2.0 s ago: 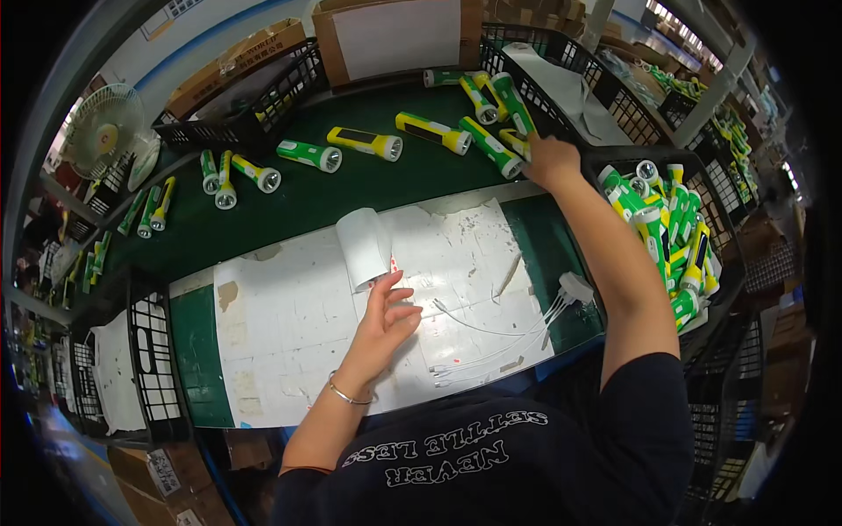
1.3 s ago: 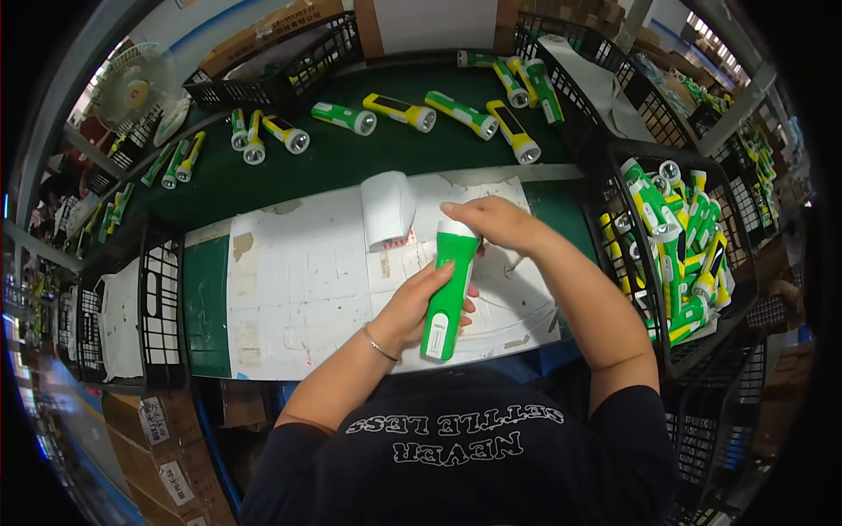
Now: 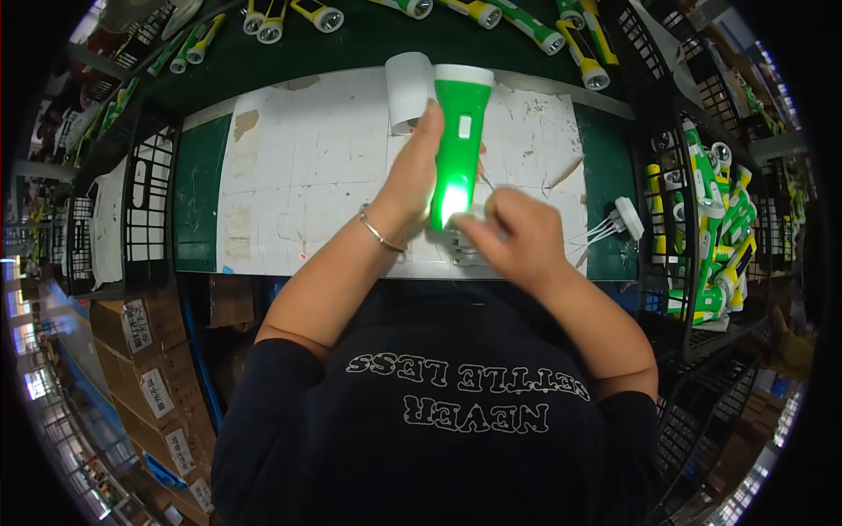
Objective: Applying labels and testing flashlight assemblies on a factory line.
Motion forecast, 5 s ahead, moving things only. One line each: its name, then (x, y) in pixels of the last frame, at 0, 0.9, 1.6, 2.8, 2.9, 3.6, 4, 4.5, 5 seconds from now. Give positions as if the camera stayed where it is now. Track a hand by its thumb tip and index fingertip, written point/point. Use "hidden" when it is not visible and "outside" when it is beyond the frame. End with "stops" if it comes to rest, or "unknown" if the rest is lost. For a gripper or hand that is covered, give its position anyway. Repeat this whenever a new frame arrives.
green and yellow flashlight: (458, 147) (457, 192) (477, 163) (480, 131) (498, 137) hidden hidden hidden hidden
green and yellow flashlight: (583, 55) (583, 55) (583, 55) (583, 55) (583, 55) (583, 55) (609, 27) (467, 193) (458, 183)
white multi-head charging cable: (489, 187) (544, 226) (525, 186) (545, 222) (545, 222) (545, 222) (545, 222) (545, 222) (552, 196)
left hand: (434, 110)/(472, 126) (405, 236)/(407, 201) (473, 208)/(457, 159) (489, 155)/(481, 119) (502, 165)/(493, 121) (486, 183)/(497, 164) (480, 167)/(470, 130) (475, 160)/(493, 167) (459, 143)/(480, 160)
right hand: (456, 229)/(493, 230) (511, 213)/(504, 146) (504, 176)/(499, 174) (495, 220)/(521, 179) (508, 224)/(536, 182) (642, 96)/(663, 89) (602, 49)/(628, 49) (533, 142)/(541, 145) (525, 207)/(522, 214)

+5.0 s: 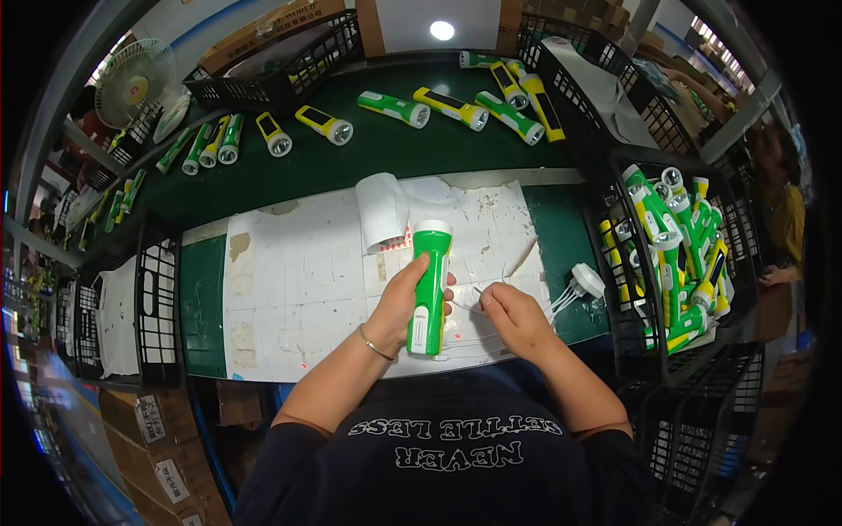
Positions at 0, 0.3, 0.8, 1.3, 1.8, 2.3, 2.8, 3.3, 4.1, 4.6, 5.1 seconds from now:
green and yellow flashlight: (428, 287) (432, 282) (456, 328) (454, 326) (460, 314) (447, 303) (439, 284) (414, 261) (413, 266) (431, 290) (427, 288)
white multi-head charging cable: (491, 300) (512, 320) (512, 320) (512, 320) (512, 320) (512, 320) (461, 311) (429, 310) (435, 308) (482, 315) (482, 315)
left hand: (421, 254)/(443, 265) (425, 253)/(448, 262) (459, 257)/(471, 254) (463, 261)/(475, 256) (457, 284)/(472, 288) (443, 276)/(457, 282) (440, 261)/(444, 259) (388, 231)/(424, 237) (391, 239)/(420, 236) (443, 293)/(438, 265) (371, 325)/(371, 296)
right hand: (485, 300)/(486, 305) (451, 333)/(450, 328) (436, 378)/(429, 376) (431, 376)/(432, 381) (435, 359)/(434, 365) (452, 349)/(449, 371) (479, 312)/(480, 315) (451, 331)/(459, 325) (439, 347)/(453, 344) (469, 264)/(471, 246) (483, 301)/(473, 241)

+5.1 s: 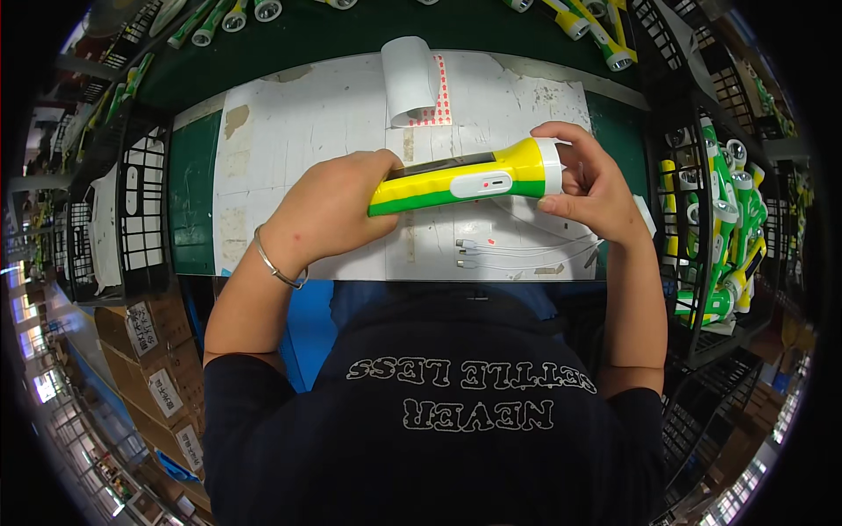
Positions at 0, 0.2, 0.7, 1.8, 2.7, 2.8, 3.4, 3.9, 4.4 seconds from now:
green and yellow flashlight: (467, 179) (465, 177) (470, 171) (434, 155) (506, 211) (508, 214) (630, 164) (743, 192) hidden
white multi-head charging cable: (542, 227) (542, 227) (515, 182) (515, 187) (554, 221) stops
left hand: (391, 217)/(395, 180) (439, 231)/(439, 181) (468, 215)/(455, 169) (416, 131)/(490, 155) (492, 225)/(505, 169) (496, 229)/(506, 171) (489, 222)/(474, 139) (487, 201)/(488, 151) (470, 201)/(473, 161)
right hand: (538, 210)/(536, 134) (501, 203)/(499, 144) (505, 181)/(502, 180) (522, 177)/(518, 173) (512, 218)/(500, 170) (500, 221)/(498, 168) (599, 219)/(608, 185) (737, 218)/(747, 235) (618, 81)/(633, 57)

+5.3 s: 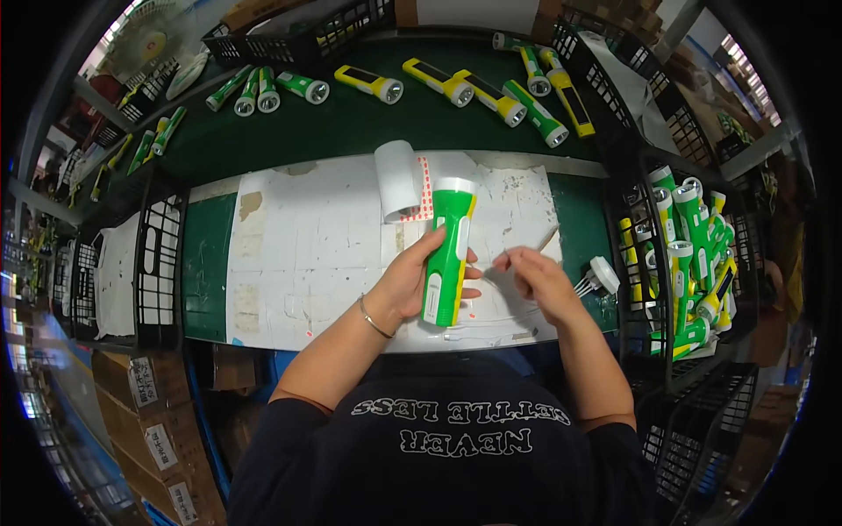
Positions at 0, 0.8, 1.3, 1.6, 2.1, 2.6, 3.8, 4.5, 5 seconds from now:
green and yellow flashlight: (447, 252) (443, 268) (445, 256) (449, 259) (462, 276) (455, 275) (466, 250) (444, 257) (493, 295)
white multi-head charging cable: (507, 289) (494, 288) (486, 286) (481, 281) (516, 299) (516, 299) (493, 271) (490, 273) (555, 289)
left hand: (443, 237)/(465, 233) (444, 236)/(458, 246) (439, 225)/(458, 230) (440, 228)/(458, 224) (468, 292)/(467, 262) (428, 314)/(428, 275) (457, 283)/(446, 242) (434, 243)/(472, 243) (475, 307)/(479, 260)
right hand: (511, 257)/(496, 265) (494, 290)/(489, 297) (466, 335)/(478, 332) (454, 307)/(492, 307) (496, 275)/(498, 239) (490, 293)/(487, 238) (485, 265)/(487, 279) (502, 272)/(501, 261) (487, 306)/(489, 262)

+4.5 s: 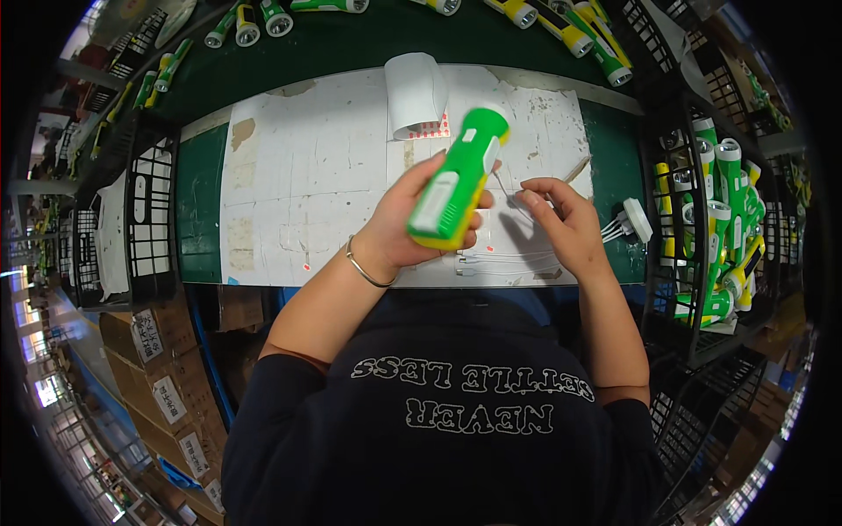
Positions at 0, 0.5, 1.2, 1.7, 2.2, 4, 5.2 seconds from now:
green and yellow flashlight: (459, 179) (517, 228) (786, 243) hidden hidden hidden hidden
green and yellow flashlight: (601, 53) (601, 53) (601, 53) (601, 53) (626, 11) (459, 180) (452, 205)
white multi-head charging cable: (517, 200) (604, 230) (604, 230) (604, 230) (604, 230) (497, 214) (508, 194)
left hand: (448, 161)/(493, 165) (495, 240)/(502, 185) (483, 207)/(483, 153) (486, 205)/(490, 164) (484, 149)/(467, 103) (444, 136)/(476, 149) (459, 238)/(464, 191)
right hand: (527, 201)/(525, 189) (508, 239)/(512, 189) (764, 263)/(760, 279) (664, 83)/(682, 81) (625, 37)/(635, 11) (468, 256)/(499, 260) (502, 191)/(510, 164)

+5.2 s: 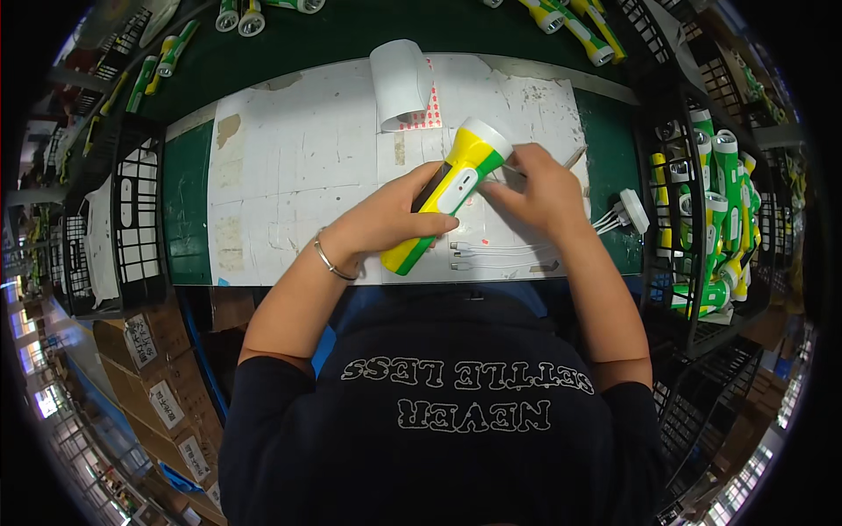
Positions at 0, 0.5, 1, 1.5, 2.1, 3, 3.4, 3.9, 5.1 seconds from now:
green and yellow flashlight: (447, 197) (456, 185) (478, 165) (476, 153) (480, 160) (432, 157) (457, 164) (517, 212) hidden
white multi-head charging cable: (507, 187) (512, 193) (519, 185) (511, 188) (521, 177) (525, 194) (523, 183) (613, 227) (613, 227)
left hand: (456, 231)/(459, 182) (469, 210)/(455, 162) (480, 209)/(468, 151) (475, 193)/(459, 132) (478, 202)/(468, 147) (426, 119)/(492, 148) (450, 153)/(505, 157) (506, 238)/(518, 176) (490, 200)/(494, 143)
right hand: (497, 182)/(505, 154) (506, 194)/(511, 191) (508, 183)/(507, 194) (502, 179)/(504, 190) (507, 175)/(509, 190) (527, 180)/(536, 167) (536, 182)/(533, 174) (511, 230)/(517, 172) (624, 67)/(640, 54)

